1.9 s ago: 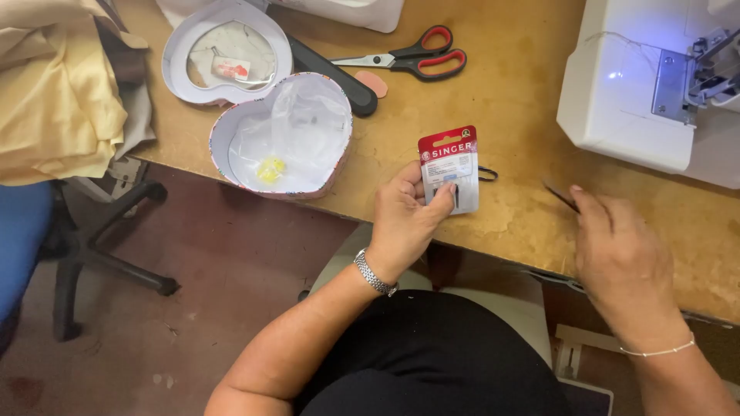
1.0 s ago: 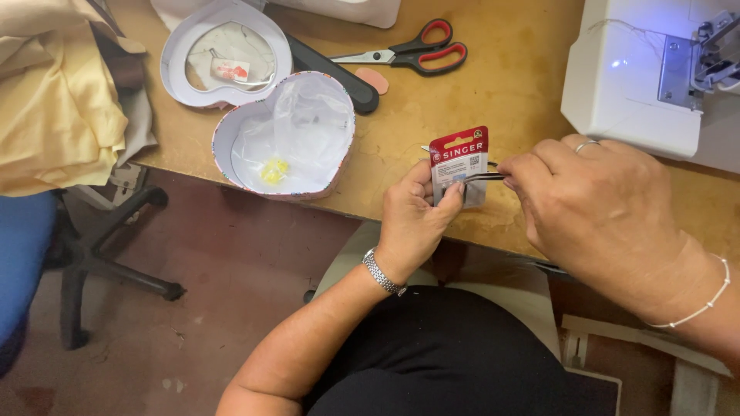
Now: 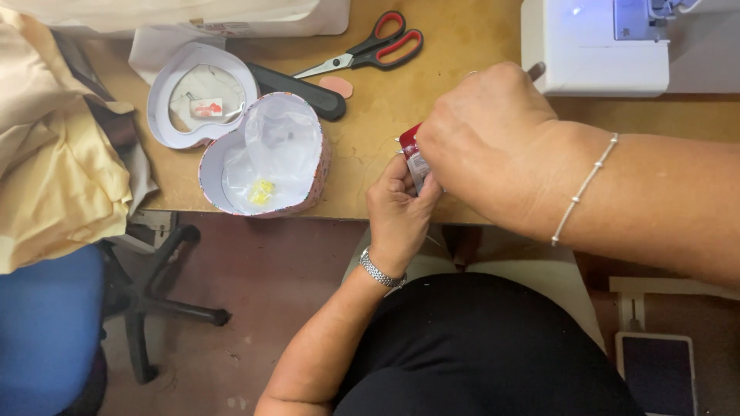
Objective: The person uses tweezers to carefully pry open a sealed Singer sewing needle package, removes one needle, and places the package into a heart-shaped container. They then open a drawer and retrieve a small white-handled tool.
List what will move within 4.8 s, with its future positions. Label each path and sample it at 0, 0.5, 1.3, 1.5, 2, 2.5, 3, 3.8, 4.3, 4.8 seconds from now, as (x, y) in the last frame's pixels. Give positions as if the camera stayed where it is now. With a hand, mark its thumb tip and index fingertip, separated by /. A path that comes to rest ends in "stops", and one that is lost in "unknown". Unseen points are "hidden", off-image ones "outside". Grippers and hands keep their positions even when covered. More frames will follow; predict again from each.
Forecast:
Singer needle package: (417, 156) (417, 155) (415, 152) (418, 152) (430, 150) (433, 152) (438, 160) (420, 162) (433, 164) (437, 166)
metal tweezers: (532, 75) (536, 76) (516, 66) (544, 68) (516, 146) (512, 121) (517, 117) (508, 116) stops
blue thread snips: (461, 144) (461, 144) (461, 144) (461, 144) (461, 144) (461, 144) (461, 144) (484, 154) (498, 160) (472, 172)
left hand: (440, 170)/(431, 175) (436, 169)/(431, 176) (434, 169)/(434, 163) (435, 167)/(433, 148) (435, 168)/(433, 150) (436, 170)/(436, 152) (438, 171)/(441, 152) (414, 173)/(418, 150) (422, 175)/(431, 151) (423, 175)/(430, 158)
right hand: (467, 155)/(471, 170) (425, 205)/(459, 170) (454, 150)/(461, 167) (464, 142)/(466, 156) (476, 149)/(496, 154) (476, 127)/(493, 155) (469, 141)/(488, 155) (453, 150)/(447, 136) (498, 176)/(515, 149) (476, 185)/(502, 166)

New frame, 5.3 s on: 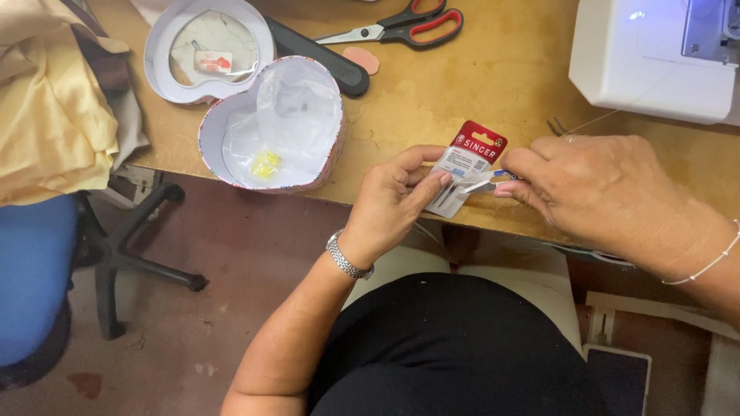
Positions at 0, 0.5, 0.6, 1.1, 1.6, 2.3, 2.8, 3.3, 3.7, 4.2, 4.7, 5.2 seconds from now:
right hand: (503, 189)/(520, 164) (503, 184)/(517, 166) (503, 182)/(520, 167) (505, 176)/(512, 159) (502, 178)/(521, 166) (502, 179)/(515, 155) (499, 179)/(505, 149) (501, 183)/(503, 160) (498, 175)/(511, 166) (493, 174)/(498, 158) (489, 182)/(535, 175) (493, 185)/(525, 170)

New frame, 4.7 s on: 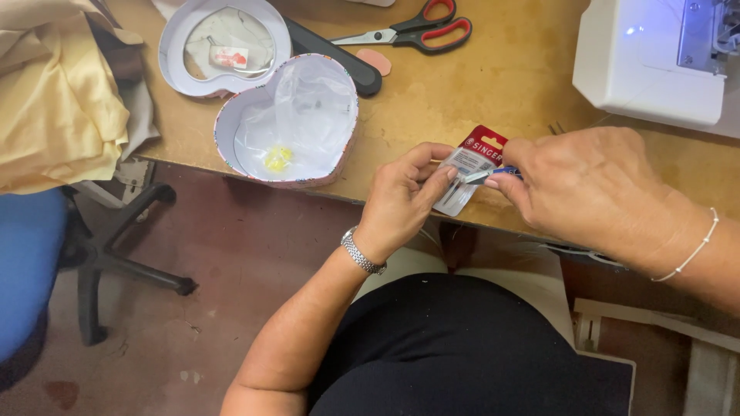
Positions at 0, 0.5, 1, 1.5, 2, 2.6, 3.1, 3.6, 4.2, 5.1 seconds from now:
Singer needle package: (468, 170) (468, 168) (469, 178) (465, 174) (467, 174) (455, 149) (451, 142) (451, 144) (454, 148) (461, 155)
metal tweezers: (557, 128) (557, 128) (557, 128) (557, 128) (557, 128) (557, 128) (557, 128) (595, 159) (614, 210) (508, 156)
blue thread snips: (502, 173) (504, 174) (504, 175) (499, 177) (495, 178) (508, 179) (508, 140) stops
left hand: (453, 171)/(459, 158) (451, 169)/(458, 159) (456, 176)/(464, 169) (451, 173)/(458, 163) (452, 172)/(460, 162) (439, 156)/(441, 143) (457, 157)/(440, 142) (445, 155)/(439, 140) (448, 161)/(444, 144) (447, 171)/(446, 156)
right hand: (495, 181)/(539, 175) (499, 184)/(529, 171) (497, 184)/(525, 176) (495, 192)/(527, 169) (493, 185)/(536, 180) (496, 194)/(527, 177) (543, 192)/(536, 152) (626, 180)/(631, 156) (620, 225)/(610, 208) (548, 133)/(520, 144)

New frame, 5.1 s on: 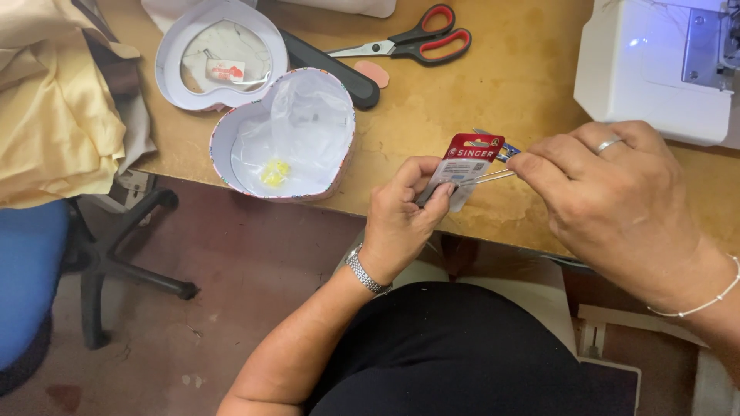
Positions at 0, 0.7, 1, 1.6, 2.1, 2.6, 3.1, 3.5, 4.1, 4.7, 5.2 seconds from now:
Singer needle package: (461, 171) (463, 172) (461, 171) (463, 170) (464, 172) (462, 170) (467, 155) (455, 142) (445, 138) (437, 138) (439, 145)
metal tweezers: (509, 173) (505, 173) (507, 173) (512, 176) (512, 176) (522, 173) (516, 189) (486, 170) (470, 162) (493, 164) (510, 192)
left hand: (447, 187)/(446, 172) (447, 189)/(446, 174) (449, 187)/(446, 171) (447, 189)/(444, 175) (448, 190)/(445, 175) (448, 188)/(444, 171) (451, 175)/(446, 160) (442, 165)/(438, 156) (433, 162)/(429, 155) (437, 161)/(429, 149) (440, 162)/(426, 146)
right hand: (550, 151)/(522, 162) (560, 153)/(522, 165) (565, 161)/(524, 168) (524, 171)/(539, 185) (523, 168)/(543, 176) (534, 177)/(539, 166) (518, 196)/(511, 182) (487, 175)/(486, 169) (470, 165)/(473, 163) (502, 164)/(491, 166) (462, 193)/(476, 181)

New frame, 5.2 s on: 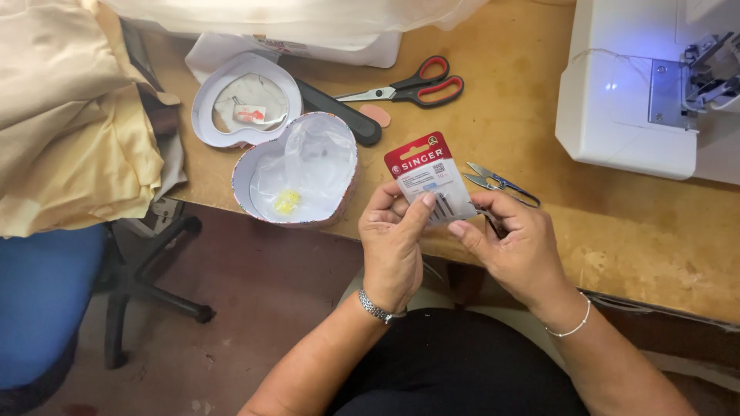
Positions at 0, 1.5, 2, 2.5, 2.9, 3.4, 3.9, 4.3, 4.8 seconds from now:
Singer needle package: (430, 179) (450, 190) (459, 195) (467, 199) (467, 202) (447, 193) (442, 189) (452, 194) (424, 184)
metal tweezers: (495, 222) (509, 215) (552, 221) (551, 216) (549, 217) (528, 206) (520, 239) (520, 235) (529, 206)
left hand: (431, 194)/(419, 180) (443, 208)/(439, 182) (450, 213)/(445, 186) (453, 215)/(456, 196) (450, 214)/(456, 201) (445, 210)/(439, 191) (442, 201)/(435, 186) (455, 211)/(446, 189) (421, 196)/(417, 173)
right hand: (452, 222)/(465, 211) (515, 223)/(494, 194) (491, 213)/(499, 211) (492, 207)/(501, 210) (486, 200)/(501, 217) (516, 205)/(521, 197) (476, 242)/(495, 216) (477, 212)/(488, 194) (511, 222)/(526, 199)

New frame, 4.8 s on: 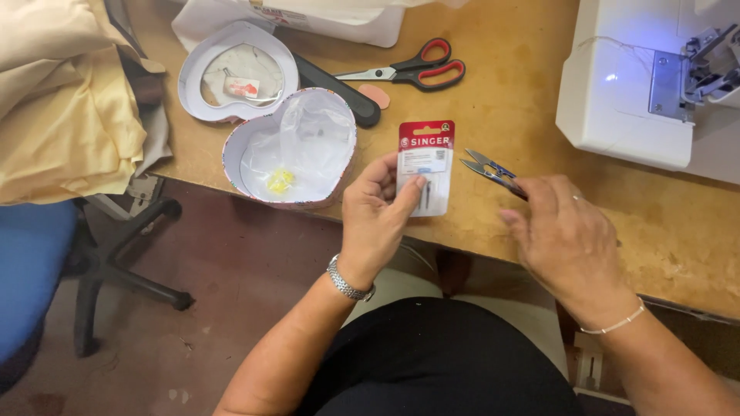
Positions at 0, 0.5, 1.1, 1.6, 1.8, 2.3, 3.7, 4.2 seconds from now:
Singer needle package: (424, 168) (418, 176) (446, 195) (454, 204) (453, 203) (454, 206) (452, 203) (447, 196)
metal tweezers: (527, 194) (581, 202) stops
blue thread snips: (499, 173) (479, 169) (476, 193) (473, 214) (464, 212) (451, 213) (445, 209) (437, 204)
left hand: (421, 180)/(417, 157) (418, 192)/(405, 155) (427, 217)/(429, 192) (434, 215)/(425, 181) (436, 214)/(428, 183) (437, 217)/(430, 184) (436, 214)/(428, 182) (426, 207)/(421, 183)
right hand: (508, 210)/(523, 188) (497, 170)/(490, 156) (505, 232)/(470, 227) (479, 222)/(486, 198) (474, 219)/(479, 202) (476, 211)/(467, 208) (466, 210)/(461, 205) (461, 206)/(453, 202)

